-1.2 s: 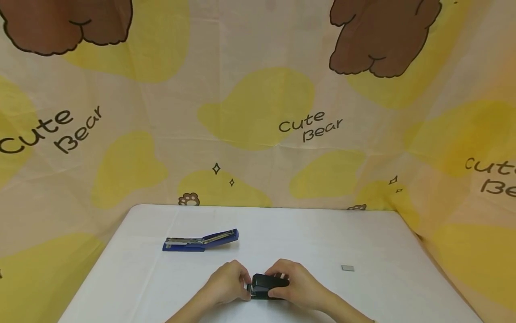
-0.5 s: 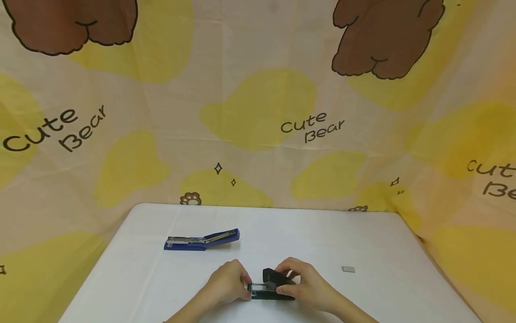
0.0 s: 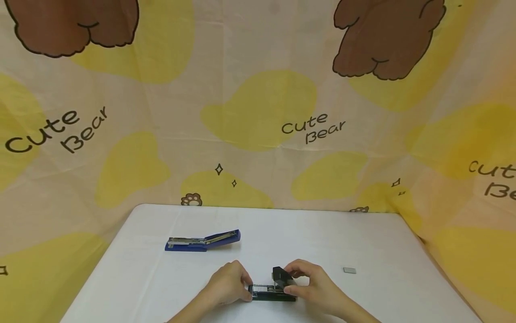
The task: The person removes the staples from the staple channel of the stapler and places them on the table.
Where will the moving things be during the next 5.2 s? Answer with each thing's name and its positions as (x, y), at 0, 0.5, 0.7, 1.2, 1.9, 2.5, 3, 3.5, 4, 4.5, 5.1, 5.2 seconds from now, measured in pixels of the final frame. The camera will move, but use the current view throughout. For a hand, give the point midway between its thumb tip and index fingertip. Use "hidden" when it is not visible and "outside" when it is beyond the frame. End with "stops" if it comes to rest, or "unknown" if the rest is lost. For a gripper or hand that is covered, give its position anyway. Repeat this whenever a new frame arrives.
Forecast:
black stapler: (274, 290) (275, 291) (277, 291) (280, 291) (288, 291) stops
right hand: (279, 283) (288, 282) (292, 283) (298, 282) (317, 287) (317, 292) (320, 269) (304, 261) (273, 284) (266, 297) (263, 293) (262, 293)

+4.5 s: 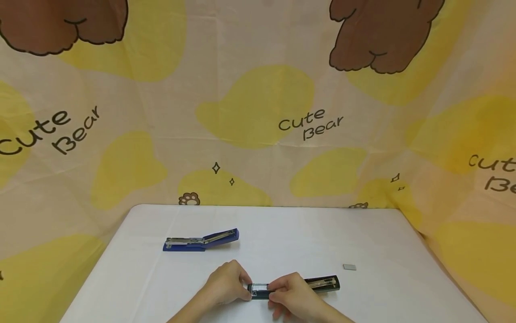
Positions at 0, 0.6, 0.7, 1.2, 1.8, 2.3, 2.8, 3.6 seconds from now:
silver strip of staples: (260, 287) (259, 288) (259, 288) (256, 288) (268, 282) (286, 275) (321, 263) (350, 276)
right hand: (265, 297) (262, 292) (261, 292) (256, 290) (270, 283) (290, 277) (324, 266) (352, 274)

